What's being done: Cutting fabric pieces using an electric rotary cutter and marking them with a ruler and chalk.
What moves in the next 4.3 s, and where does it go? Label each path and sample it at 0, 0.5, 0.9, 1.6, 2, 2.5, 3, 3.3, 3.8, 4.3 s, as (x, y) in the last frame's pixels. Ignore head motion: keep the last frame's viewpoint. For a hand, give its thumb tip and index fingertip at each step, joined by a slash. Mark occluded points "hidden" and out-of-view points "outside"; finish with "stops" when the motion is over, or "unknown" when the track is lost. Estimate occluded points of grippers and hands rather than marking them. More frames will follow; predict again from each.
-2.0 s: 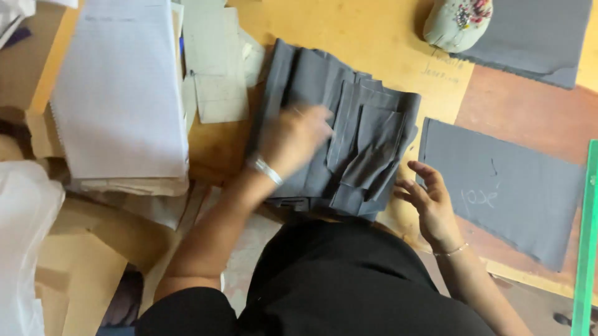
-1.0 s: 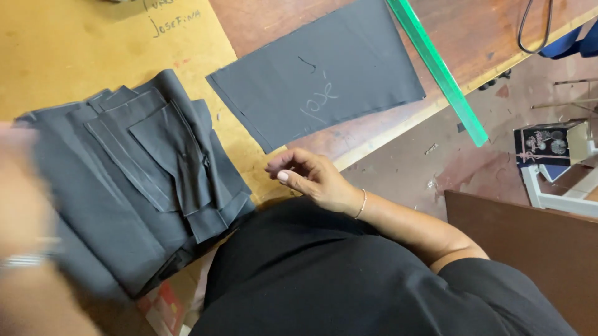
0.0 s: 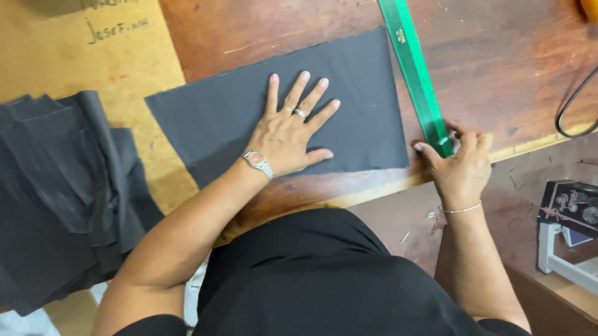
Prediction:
green plastic ruler: (422, 91) (445, 81) (366, 78) (306, 82) (304, 72) (283, 74) (317, 67) (320, 69) (219, 82) (221, 81)
grey fabric piece marked José: (290, 114) (290, 114) (294, 121) (280, 100) stops
left hand: (331, 154)/(339, 102) (300, 127)/(298, 97) (187, 110)/(169, 110) (236, 105)/(250, 89) (216, 89)/(227, 74) (279, 129)/(256, 82) (281, 131)/(248, 84) (276, 127)/(244, 84) (205, 127)/(166, 103) (265, 129)/(233, 85)
right hand: (420, 144)/(450, 126) (453, 117)/(468, 120) (402, 112)/(406, 108) (373, 77)/(378, 50) (394, 71)/(408, 40) (390, 68)/(409, 32) (407, 65)/(418, 27) (421, 63)/(437, 27) (377, 72)/(404, 43) (375, 72)/(402, 43)

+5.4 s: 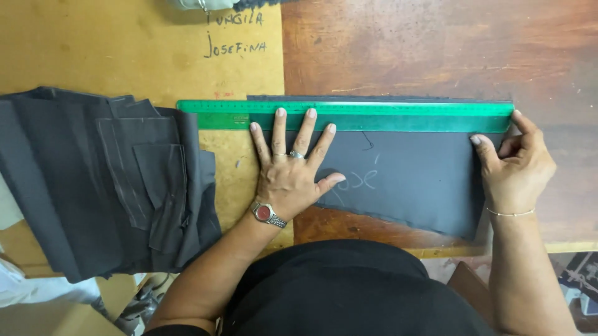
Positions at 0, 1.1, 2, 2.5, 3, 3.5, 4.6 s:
green plastic ruler: (345, 117) (328, 111) (329, 113) (322, 116) (345, 117) (340, 116) (326, 114)
pink tailor's chalk: hidden (565, 133) (530, 129) (493, 121) (454, 112) (413, 103) (259, 97)
left hand: (348, 175)/(335, 126) (376, 193)/(363, 124) (373, 180)/(361, 127) (371, 183)/(360, 127) (364, 180)/(359, 128) (365, 194)/(357, 129) (365, 197)/(350, 127)
right hand: (476, 137)/(518, 113) (566, 142)/(579, 116) (523, 127)/(531, 116) (521, 129)/(523, 120) (519, 128)/(521, 120) (417, 108)/(420, 104) (265, 96)/(258, 85)

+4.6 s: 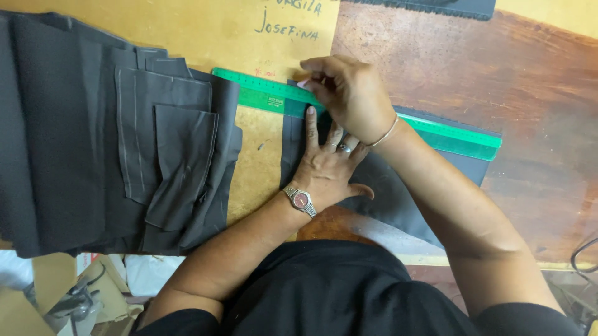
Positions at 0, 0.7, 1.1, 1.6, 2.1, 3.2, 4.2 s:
green plastic ruler: (353, 115) (354, 114) (352, 114) (351, 114) (351, 115) (351, 114) (419, 163)
pink tailor's chalk: (304, 84) (313, 93) (315, 88) (313, 76) (300, 84) (500, 136) (540, 251)
left hand: (376, 199)/(375, 131) (377, 198)/(378, 131) (377, 199)/(380, 129) (377, 198)/(379, 129) (376, 202)/(377, 130) (374, 200)/(389, 130) (402, 163)/(418, 151)
right hand: (309, 85)/(307, 72) (319, 87)/(318, 86) (317, 84)/(318, 80) (314, 81)/(314, 70) (307, 82)/(300, 80) (509, 134)/(502, 135) (521, 252)/(523, 244)

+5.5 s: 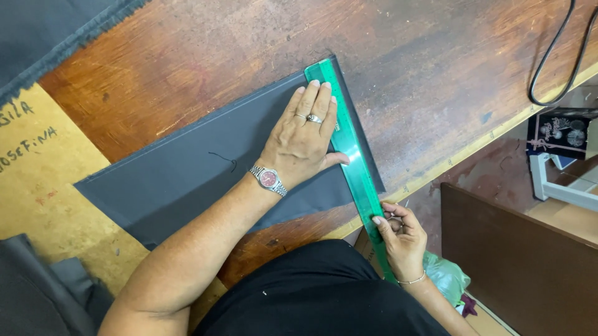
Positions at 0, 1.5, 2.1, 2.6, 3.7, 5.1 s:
green plastic ruler: (357, 174) (358, 166) (357, 166) (358, 167) hidden (169, 284)
pink tailor's chalk: hidden (365, 136) (358, 129) hidden hidden (262, 253)
right hand: (376, 219)/(384, 206) (370, 132)/(365, 129) (365, 125)/(362, 123) (370, 124)/(361, 121) (322, 305)/(317, 306) (261, 255)/(257, 255)

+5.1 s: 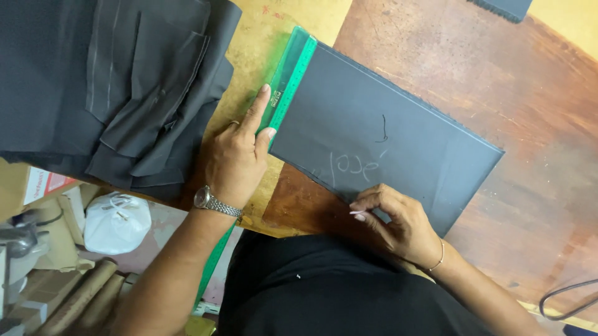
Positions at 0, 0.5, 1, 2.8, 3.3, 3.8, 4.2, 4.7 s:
green plastic ruler: (254, 159) (254, 146) (262, 142) hidden (355, 152) (383, 191) stops
pink tailor's chalk: (358, 213) (339, 172) (301, 114) (576, 269) (481, 256) (486, 214) (495, 238) (503, 233)
right hand: (354, 213)/(352, 210) (338, 173)/(337, 168) (304, 117)/(305, 113) (537, 262)/(557, 262) (484, 258)/(490, 260) (490, 220)/(499, 215) (500, 242)/(499, 240) (506, 235)/(508, 234)

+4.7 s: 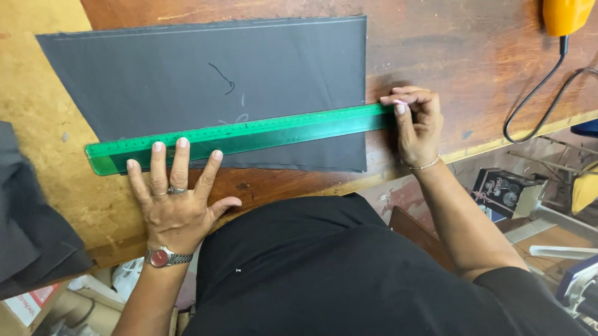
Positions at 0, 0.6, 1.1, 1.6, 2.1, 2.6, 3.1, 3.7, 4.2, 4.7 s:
green plastic ruler: (254, 135) (251, 133) (248, 133) (246, 134) (247, 135) (249, 136) (247, 137) (242, 136) stops
pink tailor's chalk: (399, 103) (394, 99) (372, 99) (370, 98) (365, 100) (365, 99) (359, 102) (203, 129) (87, 88) outside
left hand: (247, 204)/(219, 150) (245, 200)/(216, 150) (244, 199)/(216, 151) (243, 199)/(214, 151) (244, 198)/(215, 150) (236, 200)/(209, 153) (239, 200)/(209, 154) (241, 200)/(207, 154) (239, 194)/(202, 156) (220, 163)/(192, 128)
right hand: (402, 104)/(404, 101) (394, 99)/(399, 98) (376, 97)/(378, 97) (376, 96)/(375, 94) (374, 97)/(367, 97) (375, 94)/(371, 98) (366, 97)/(363, 101) (209, 129)/(203, 130) (117, 84)/(81, 98) outside

